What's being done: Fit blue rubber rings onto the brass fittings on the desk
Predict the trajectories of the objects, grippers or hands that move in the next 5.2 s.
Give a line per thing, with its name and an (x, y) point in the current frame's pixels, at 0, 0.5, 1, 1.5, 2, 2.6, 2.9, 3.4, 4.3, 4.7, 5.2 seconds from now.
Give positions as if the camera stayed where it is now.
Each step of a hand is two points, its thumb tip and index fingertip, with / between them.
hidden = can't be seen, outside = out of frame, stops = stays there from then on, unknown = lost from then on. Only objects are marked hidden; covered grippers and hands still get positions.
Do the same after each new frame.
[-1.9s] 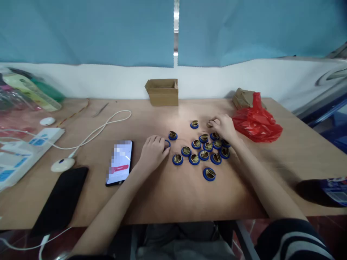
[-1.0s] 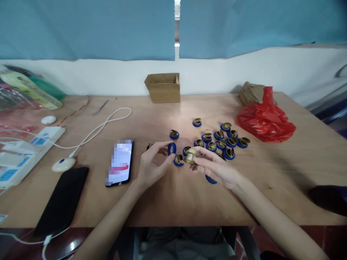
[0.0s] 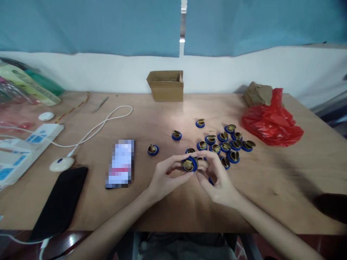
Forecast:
blue rubber ring: (191, 163) (191, 161) (192, 162) (192, 162) (191, 159) (190, 160) (189, 159) (189, 159) (181, 160) (180, 163) (189, 178)
brass fitting: (188, 165) (191, 165) (192, 165) (193, 166) (191, 162) (189, 162) (187, 165) (186, 165) (182, 159) (176, 164) (188, 177)
left hand: (191, 174)/(191, 157) (187, 171)/(191, 155) (187, 168)/(189, 158) (188, 169)/(189, 159) (187, 167)/(186, 154) (184, 159)/(188, 155) (184, 159)/(186, 159) (184, 159)/(188, 158) (187, 168)/(179, 151) (181, 167)/(183, 155) (190, 182)/(190, 176)
right hand: (196, 173)/(196, 156) (198, 165)/(198, 157) (198, 161)/(197, 155) (198, 160)/(200, 156) (197, 164)/(196, 153) (196, 164)/(194, 151) (195, 164)/(194, 155) (196, 164)/(193, 163) (211, 153)/(206, 150) (214, 152)/(207, 145) (202, 159)/(200, 160)

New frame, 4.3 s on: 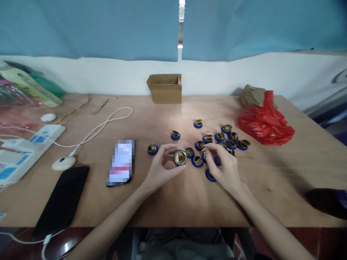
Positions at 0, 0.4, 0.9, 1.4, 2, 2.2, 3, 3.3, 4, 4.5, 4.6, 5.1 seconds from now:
blue rubber ring: (179, 157) (178, 161) (187, 175) (189, 171) stops
brass fitting: (181, 157) (175, 162) (187, 175) (188, 169) stops
blue rubber ring: (197, 162) (197, 162) (197, 162) (195, 161) (187, 161) (187, 160) (187, 161) (186, 162) (189, 167) (191, 165) stops
brass fitting: (197, 160) (197, 160) (197, 160) (195, 160) (188, 164) (187, 164) (188, 165) (187, 166) (190, 164) (190, 163) stops
left hand: (185, 166)/(178, 149) (180, 165)/(181, 154) (188, 180)/(188, 174) (185, 171)/(188, 166) (189, 170)/(192, 159) (189, 170)/(192, 158) (189, 170)/(194, 157) (189, 170)/(193, 157) (187, 171)/(191, 157) (185, 169)/(188, 162) (185, 169)/(188, 162) (185, 167)/(184, 160)
right hand: (208, 151)/(204, 148) (211, 150)/(204, 143) (200, 158)/(198, 159) (200, 158)/(200, 160) (192, 168)/(190, 160) stops

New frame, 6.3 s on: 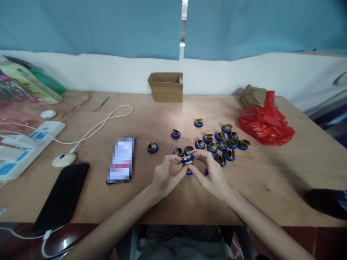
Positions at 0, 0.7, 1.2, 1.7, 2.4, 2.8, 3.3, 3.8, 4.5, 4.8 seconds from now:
blue rubber ring: (188, 159) (185, 161) (187, 164) (164, 169) (159, 171) stops
brass fitting: (188, 160) (185, 155) (191, 152) (189, 153) (180, 157) (184, 164) (185, 165) (185, 161) (172, 153) (156, 157)
left hand: (185, 165)/(180, 160) (182, 162)/(178, 160) (182, 165)/(183, 163) (165, 166)/(167, 169) (178, 154)/(185, 153) (183, 160)/(187, 157) (187, 170)/(188, 161) (186, 168)/(188, 156) (177, 159)/(173, 144) (158, 162)/(159, 155)
right hand: (190, 165)/(192, 157) (197, 162)/(192, 157) (206, 153)/(196, 148) (196, 162)/(189, 154) (189, 173)/(179, 165) (193, 166)/(189, 163) (191, 165)/(185, 160) (189, 166)/(189, 175) (204, 154)/(200, 160) (199, 161)/(196, 164)

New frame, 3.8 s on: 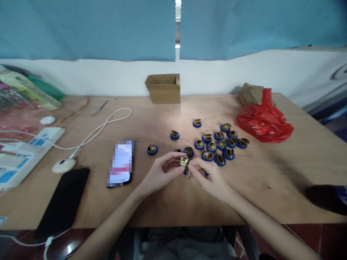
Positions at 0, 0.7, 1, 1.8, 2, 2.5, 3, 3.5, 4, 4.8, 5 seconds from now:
blue rubber ring: (187, 171) (187, 171) (187, 171) (187, 171) (190, 170) (188, 160) (187, 155) (187, 156) (187, 158) (183, 154) (186, 161)
brass fitting: (188, 169) (188, 169) (188, 169) (188, 169) (190, 168) (188, 164) (187, 159) (188, 161) (187, 163) (183, 155) (187, 158)
brass fitting: (184, 162) (171, 154) (155, 159) (146, 166) stops
left hand: (185, 169)/(187, 156) (176, 160)/(171, 145) (158, 164)/(158, 157) (185, 173)/(185, 163) (188, 172)/(187, 165) (187, 166)/(190, 154) (188, 165)/(189, 156) (191, 170)/(192, 155) (194, 172)/(192, 156) (186, 163)/(187, 151) (184, 164)/(190, 151)
right hand: (188, 167)/(188, 176) (202, 154)/(199, 160) (198, 162)/(195, 165) (196, 192)/(195, 200) (197, 191)/(196, 199) (191, 165)/(196, 164) (192, 163)/(191, 156) (194, 162)/(192, 157) (194, 162)/(195, 161) (196, 160)/(193, 155) (195, 158)/(193, 158)

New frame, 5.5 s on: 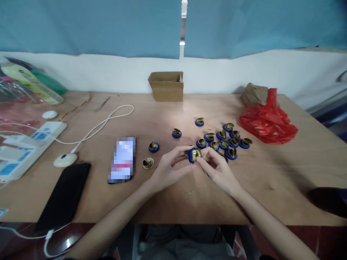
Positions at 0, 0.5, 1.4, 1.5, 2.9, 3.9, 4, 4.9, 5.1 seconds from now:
blue rubber ring: (192, 155) (172, 152) (163, 168) (163, 169) hidden (160, 170) stops
brass fitting: (196, 155) (199, 153) (192, 157) (192, 158) (187, 163) (150, 157) (142, 154) hidden hidden
left hand: (193, 167)/(193, 149) (174, 159)/(172, 144) (164, 171)/(165, 162) (165, 172)/(165, 160) (191, 170)/(192, 159) (158, 162)/(153, 152) (151, 157)/(144, 150) unknown
right hand: (196, 157)/(202, 162) (202, 155)/(208, 161) (194, 162)/(203, 167) (192, 164)/(202, 167) (191, 167)/(195, 170) (189, 176)/(186, 180) (189, 179)/(182, 183) (190, 187)/(191, 197) (192, 186)/(193, 193)

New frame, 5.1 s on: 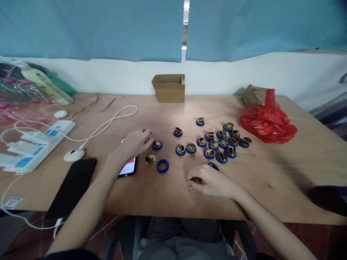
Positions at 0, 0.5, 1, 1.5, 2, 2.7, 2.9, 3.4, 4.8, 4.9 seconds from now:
brass fitting with blue ring: (157, 144) (159, 143) (187, 154) (190, 152) (189, 152) (190, 154) (189, 157) (190, 156) (191, 151) (193, 151)
left hand: (153, 139)/(152, 137) (160, 146)/(158, 144) (186, 159)/(191, 146) (192, 162)/(192, 149) (193, 165)/(194, 150) (191, 167)/(194, 151) (193, 169)/(194, 152) (194, 170)/(195, 150) (184, 154)/(191, 144) (189, 160)/(191, 144)
right hand: (192, 183)/(193, 189) (188, 182)/(198, 189) (190, 162)/(190, 158) (194, 157)/(195, 150) (194, 159)/(197, 151) (195, 158)/(197, 154) (197, 158)/(194, 154) (198, 157)/(196, 156) (194, 153)/(200, 159) (194, 153)/(201, 159)

